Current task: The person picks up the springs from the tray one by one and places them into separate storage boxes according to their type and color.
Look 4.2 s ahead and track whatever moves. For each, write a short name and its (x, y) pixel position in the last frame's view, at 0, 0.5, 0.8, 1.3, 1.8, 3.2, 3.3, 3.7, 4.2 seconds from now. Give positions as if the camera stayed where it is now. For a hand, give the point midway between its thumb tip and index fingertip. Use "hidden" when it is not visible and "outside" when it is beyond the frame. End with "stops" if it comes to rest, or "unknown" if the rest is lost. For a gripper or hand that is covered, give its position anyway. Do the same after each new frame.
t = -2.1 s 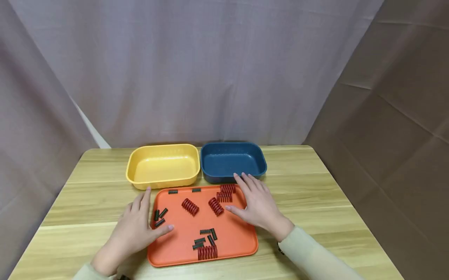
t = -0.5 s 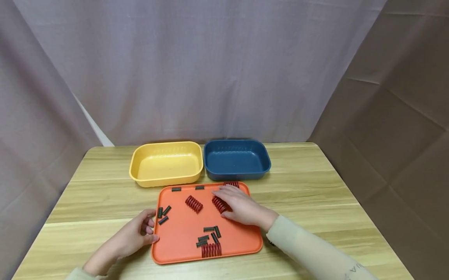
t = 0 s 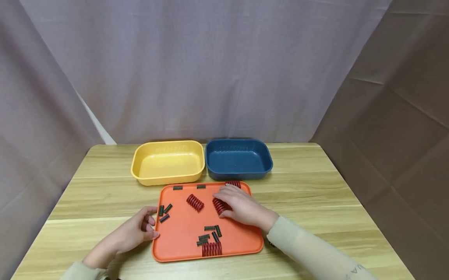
large red coil spring: (220, 206) (230, 188) (243, 169) (251, 159) (250, 162) (234, 166) stops
right hand: (223, 205) (235, 186) (249, 168) (256, 158) (255, 159) (243, 187) (241, 189) (237, 193) (238, 197)

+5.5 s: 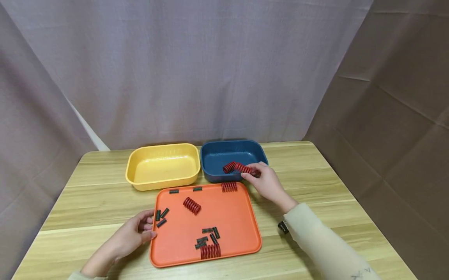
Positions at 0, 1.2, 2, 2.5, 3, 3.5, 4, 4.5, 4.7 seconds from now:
large red coil spring: (229, 187) (229, 187) (229, 187) (229, 187) (229, 187) (230, 189) (233, 200) stops
right hand: (251, 171) (254, 163) (247, 171) (232, 199) (235, 195) (237, 192) (237, 200) (236, 202) (236, 199)

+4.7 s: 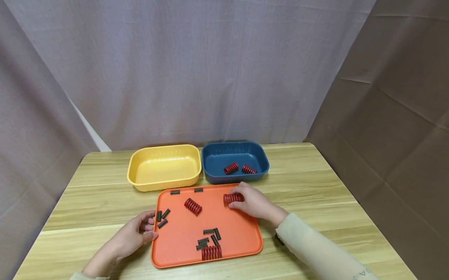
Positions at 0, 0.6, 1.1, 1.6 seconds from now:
large red coil spring: (233, 199) (241, 166) (242, 159) (242, 161)
right hand: (237, 200) (244, 166) (249, 160) (248, 162)

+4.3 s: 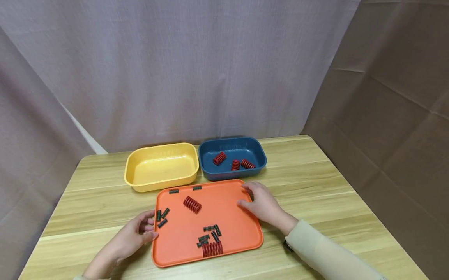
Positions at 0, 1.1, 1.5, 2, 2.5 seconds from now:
small dark green spring: (217, 230) (217, 228) (212, 207) (196, 173) (184, 169)
right hand: (246, 193) (224, 228) (219, 208) (203, 175) (192, 170)

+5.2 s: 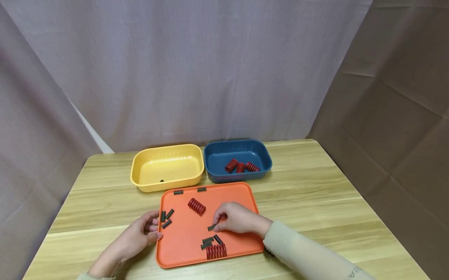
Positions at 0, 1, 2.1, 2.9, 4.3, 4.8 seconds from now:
small dark green spring: (212, 228) (210, 212) (190, 172) (194, 174) stops
small dark green spring: (218, 240) (218, 240) (218, 240) (218, 240) (216, 238) (214, 225)
right hand: (222, 226) (221, 212) (200, 172) (202, 172) (223, 236) (221, 225)

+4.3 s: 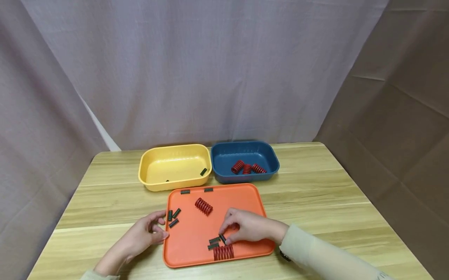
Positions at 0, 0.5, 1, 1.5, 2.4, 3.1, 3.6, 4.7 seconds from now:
small dark green spring: (223, 239) (221, 225) (221, 224) (220, 208) (205, 173) (200, 172) (176, 171) (176, 171)
right hand: (230, 237) (228, 226) (227, 224) (225, 209) (208, 172) (207, 169) (207, 174) (216, 192)

